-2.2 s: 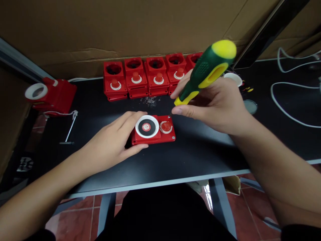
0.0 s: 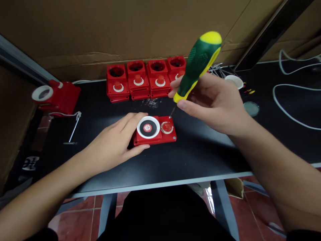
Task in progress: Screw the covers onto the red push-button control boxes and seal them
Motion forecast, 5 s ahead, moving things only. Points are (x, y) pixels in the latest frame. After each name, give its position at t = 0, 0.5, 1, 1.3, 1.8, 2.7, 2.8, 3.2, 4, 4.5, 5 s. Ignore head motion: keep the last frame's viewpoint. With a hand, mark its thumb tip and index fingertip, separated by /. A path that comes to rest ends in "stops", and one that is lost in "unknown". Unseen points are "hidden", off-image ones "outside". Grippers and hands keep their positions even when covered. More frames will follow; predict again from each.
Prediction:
green and yellow screwdriver: (193, 76) (195, 77) (200, 78) (210, 90) (185, 79) (186, 77) (194, 75) (202, 81) (202, 79) (188, 76) (200, 68)
right hand: (173, 109)/(172, 91) (173, 110)/(169, 96) (175, 108)/(171, 91) (169, 115)/(169, 101) (173, 118)/(174, 90) (174, 113)/(174, 90) (179, 105)/(174, 90) (168, 114)/(171, 101) (170, 115)/(173, 97) (177, 108)/(174, 88) (183, 96)/(179, 78)

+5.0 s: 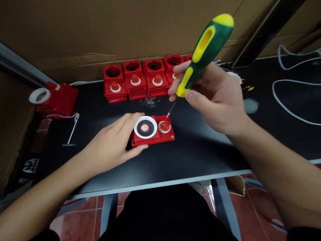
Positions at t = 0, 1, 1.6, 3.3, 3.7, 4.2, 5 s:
green and yellow screwdriver: (196, 67) (203, 70) (215, 66) (268, 55) (213, 92) (214, 104) (210, 103)
right hand: (179, 95)/(175, 78) (180, 93)/(187, 76) (190, 92)/(197, 72) outside/(229, 52) (177, 104)/(192, 105) (171, 113)/(189, 113) (173, 135)/(180, 126)

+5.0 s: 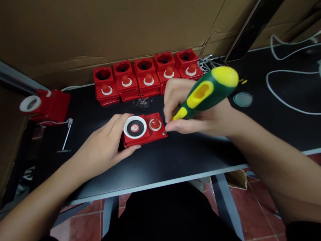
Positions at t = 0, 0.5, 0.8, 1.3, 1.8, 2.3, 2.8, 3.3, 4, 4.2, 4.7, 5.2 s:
green and yellow screwdriver: (196, 102) (191, 100) (196, 98) (196, 98) (190, 106) (180, 106) (185, 105) (175, 105) (177, 103) (174, 105) (168, 109) (176, 106)
right hand: (161, 137)/(169, 126) (160, 143)/(166, 121) (157, 143)/(166, 121) (159, 140)/(166, 119) (168, 147)/(169, 128) (165, 141)/(164, 131) (159, 144)/(163, 128) (160, 140)/(161, 120) (148, 137)/(155, 115) (148, 141)/(160, 118) (157, 139)/(153, 120) (153, 141)/(157, 118)

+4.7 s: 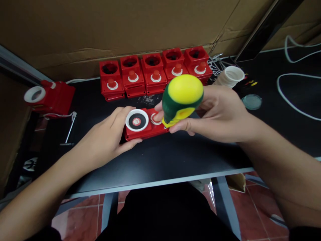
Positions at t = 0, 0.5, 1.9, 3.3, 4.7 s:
green and yellow screwdriver: (178, 106) (186, 103) (182, 94) (190, 97) (174, 101)
right hand: (164, 136)/(161, 116) (160, 138)/(165, 115) (160, 137)/(161, 107) (176, 122)/(157, 120) (165, 128)/(162, 106)

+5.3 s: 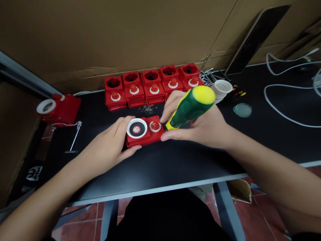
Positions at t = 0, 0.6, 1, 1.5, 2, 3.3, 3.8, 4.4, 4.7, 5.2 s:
green and yellow screwdriver: (184, 113) (186, 108) (172, 100) (186, 106) (183, 103) (176, 131) (186, 120) (173, 132) (179, 128) (244, 52)
right hand: (158, 145)/(163, 125) (158, 138)/(164, 126) (164, 123)/(157, 105) (174, 126)/(169, 120) (169, 127)/(171, 103) (169, 137)/(164, 132) (172, 130)/(171, 126) (166, 139)/(170, 135) (170, 135)/(175, 131) (214, 53)/(241, 63)

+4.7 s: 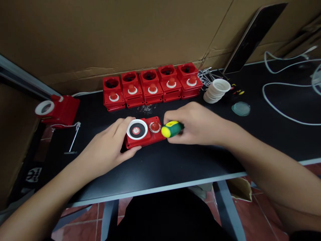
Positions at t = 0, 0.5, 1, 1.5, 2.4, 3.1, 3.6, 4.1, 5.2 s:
green and yellow screwdriver: (177, 128) (241, 51) (218, 75) (180, 110) (175, 120) (178, 123) stops
red box cover with white ring: (146, 132) (146, 132) (147, 132) (116, 104) (106, 128) (101, 129) stops
clear round disc: hidden hidden hidden (138, 132) (138, 132) (141, 134) (239, 81) (242, 107) (250, 117)
black push button with red label: (137, 131) (137, 131) (137, 131) (137, 131) (137, 131) (138, 136) (140, 137) (139, 137) (160, 133)
left hand: (138, 146)/(137, 122) (138, 147)/(137, 124) (139, 146)/(135, 123) (118, 130)/(92, 96) (105, 134)/(105, 119) (143, 144)/(141, 132) (142, 143)/(139, 130) (143, 143)/(140, 130) (146, 156)/(137, 118)
right hand: (168, 135)/(174, 130) (212, 52)/(238, 61) (193, 82)/(212, 83) (172, 116)/(172, 107) (172, 122)/(173, 119) (146, 146)/(140, 138) (227, 90)/(221, 85) (239, 109)/(236, 109) (176, 131)/(171, 132)

